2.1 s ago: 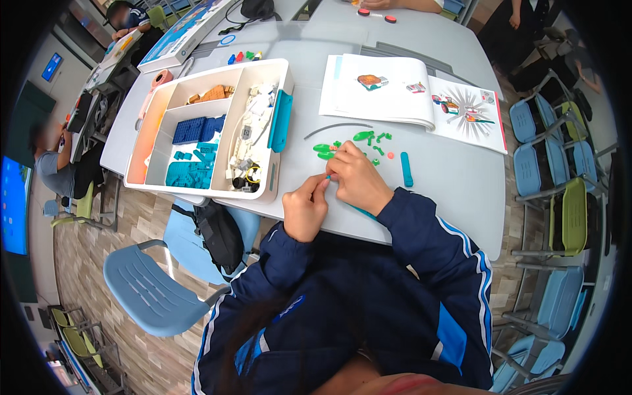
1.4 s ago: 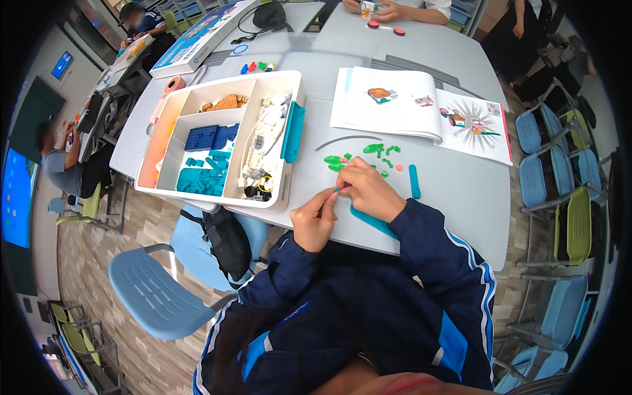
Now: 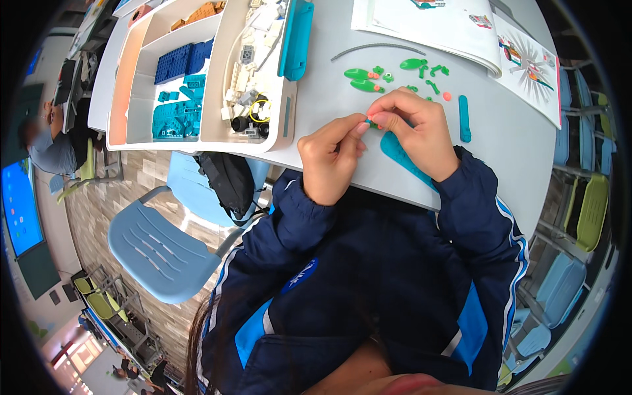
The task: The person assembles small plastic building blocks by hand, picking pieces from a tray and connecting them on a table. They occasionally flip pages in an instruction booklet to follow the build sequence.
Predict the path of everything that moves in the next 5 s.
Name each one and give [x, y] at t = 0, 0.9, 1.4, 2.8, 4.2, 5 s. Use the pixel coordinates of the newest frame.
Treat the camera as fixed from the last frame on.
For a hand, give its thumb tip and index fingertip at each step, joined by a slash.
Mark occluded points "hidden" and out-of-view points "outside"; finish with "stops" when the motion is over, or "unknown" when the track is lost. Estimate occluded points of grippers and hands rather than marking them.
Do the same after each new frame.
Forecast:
small teal round piece: [367, 121] [361, 119] [360, 119] [344, 112] hidden hidden
left hand: [362, 125]/[364, 119] [357, 121]/[361, 113] [355, 121]/[362, 114] [355, 118]/[354, 101] [355, 111]/[356, 99] [357, 105]/[357, 95]
right hand: [376, 117]/[373, 112] [372, 117]/[367, 112] [378, 118]/[368, 114] [421, 112]/[420, 106] [373, 114]/[377, 115] [370, 108]/[375, 105]

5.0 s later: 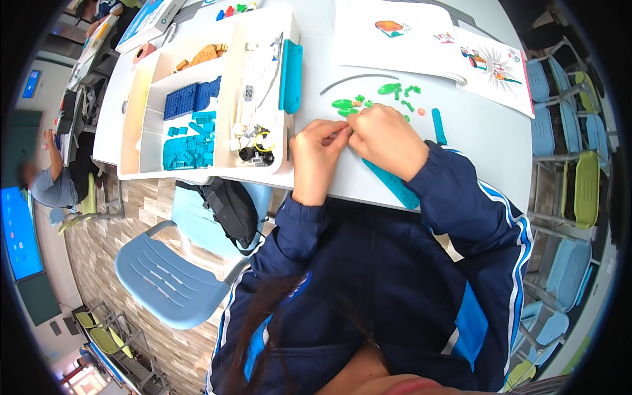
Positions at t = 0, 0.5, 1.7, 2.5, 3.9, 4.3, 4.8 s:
small teal round piece: hidden [361, 129] [393, 152] [401, 131] hidden hidden hidden
left hand: [346, 130]/[344, 121] [361, 129]/[362, 115] [390, 146]/[384, 151] [393, 145]/[389, 145] [342, 134]/[353, 118] [336, 146]/[349, 124] [336, 141]/[348, 128]
right hand: [356, 131]/[361, 128] [405, 125]/[401, 119] [404, 143]/[397, 143] [414, 128]/[408, 123] [374, 125]/[373, 122] [364, 128]/[364, 124] [357, 130]/[360, 125]

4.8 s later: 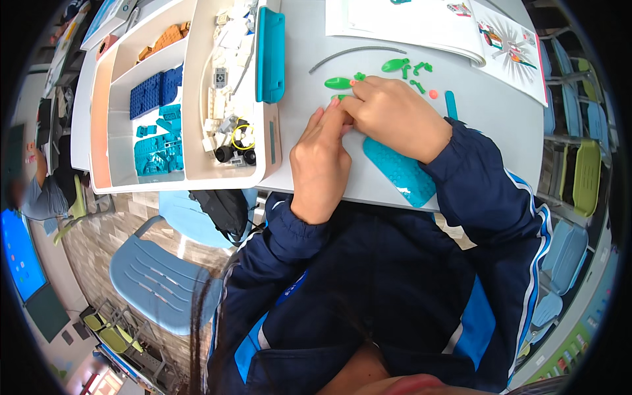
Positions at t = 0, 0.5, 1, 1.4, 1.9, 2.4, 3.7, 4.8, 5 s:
small teal round piece with pink tip: hidden [390, 104] [394, 132] [401, 139] [397, 132] [396, 135] [393, 142] [422, 113] [397, 132]
left hand: [331, 129]/[345, 114] [355, 124]/[356, 110] [387, 136]/[385, 127] [387, 135]/[391, 136] [393, 135]/[388, 128] [395, 139]/[388, 129] [387, 140]/[385, 134] [388, 137]/[378, 119] [398, 141]/[388, 125]
right hand: [356, 115]/[360, 109] [403, 121]/[397, 108] [404, 134]/[402, 124] [406, 129]/[403, 126] [403, 133]/[401, 122] [403, 137]/[403, 123] [404, 138]/[402, 137] [430, 116]/[421, 106] [411, 134]/[400, 122]

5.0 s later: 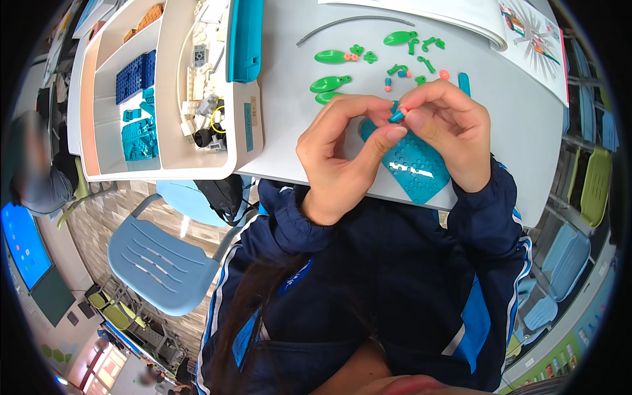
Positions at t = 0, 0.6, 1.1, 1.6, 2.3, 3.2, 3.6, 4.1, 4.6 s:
small teal round piece with pink tip: [397, 116] [395, 120] [396, 120] [396, 120] [384, 114] [404, 135] [404, 139] [398, 149] [404, 94]
left hand: [398, 127]/[387, 107] [393, 123]/[385, 115] [393, 129]/[393, 125] [404, 124]/[397, 121] [390, 121]/[389, 102] [396, 139]/[395, 134] [388, 135]/[395, 137] [380, 137]/[389, 148] [371, 118]/[369, 105]
right hand: [414, 120]/[402, 105] [404, 127]/[403, 117] [406, 145]/[413, 143] [408, 137]/[419, 133] [470, 96]/[470, 76] [411, 142]/[412, 129] [405, 146]/[408, 140] [401, 149]/[411, 149] [420, 92]/[409, 80]

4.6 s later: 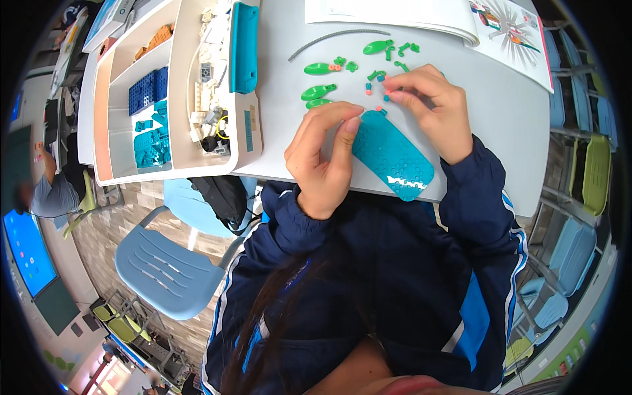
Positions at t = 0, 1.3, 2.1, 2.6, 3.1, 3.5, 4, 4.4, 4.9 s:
left hand: [354, 119]/[352, 108] [108, 153]/[107, 150] [144, 141]/[142, 134] [137, 140]/[137, 134] [158, 153]/[156, 148] [172, 153]/[170, 153] [177, 154]/[171, 149] [149, 152]/[150, 142] [174, 114]/[179, 109]
right hand: [401, 94]/[389, 84] [353, 70]/[345, 62] [367, 82]/[355, 74] [364, 84]/[360, 78] [369, 79]/[359, 70] [372, 79]/[360, 70] [374, 89]/[371, 81] [375, 87]/[371, 80] [370, 83]/[365, 78]

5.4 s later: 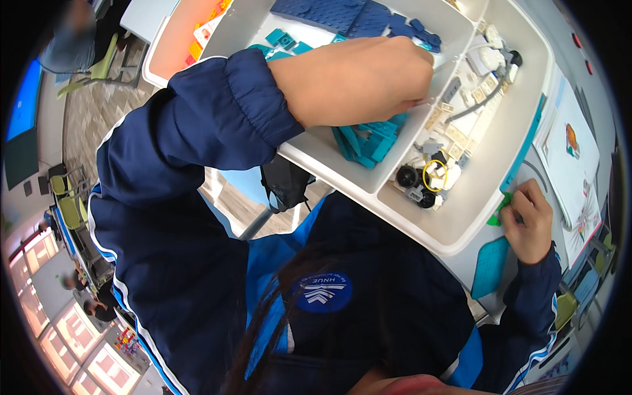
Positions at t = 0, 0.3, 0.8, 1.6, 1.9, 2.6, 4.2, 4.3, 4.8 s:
green leaf piece: hidden [504, 198] [528, 210] [512, 247] [506, 259] [517, 239] stops
small teal round piece: [428, 200] [434, 268] [429, 356] hidden hidden [507, 240] [509, 270] [505, 270] [506, 262]
left hand: [406, 98]/[405, 89] [394, 98]/[401, 87] [433, 338]/[431, 350] [494, 249]/[498, 250] [496, 248]/[498, 246] [506, 241]/[511, 233] [509, 265]/[510, 261] [508, 264]/[508, 262] [506, 255]/[510, 255]
right hand: [513, 208]/[517, 207] [510, 206]/[511, 202] [529, 220]/[533, 219] [493, 256]/[496, 259] [499, 255]/[502, 259] [515, 248]/[520, 248] [513, 266]/[517, 269] [513, 266]/[512, 273] [502, 266]/[509, 271]

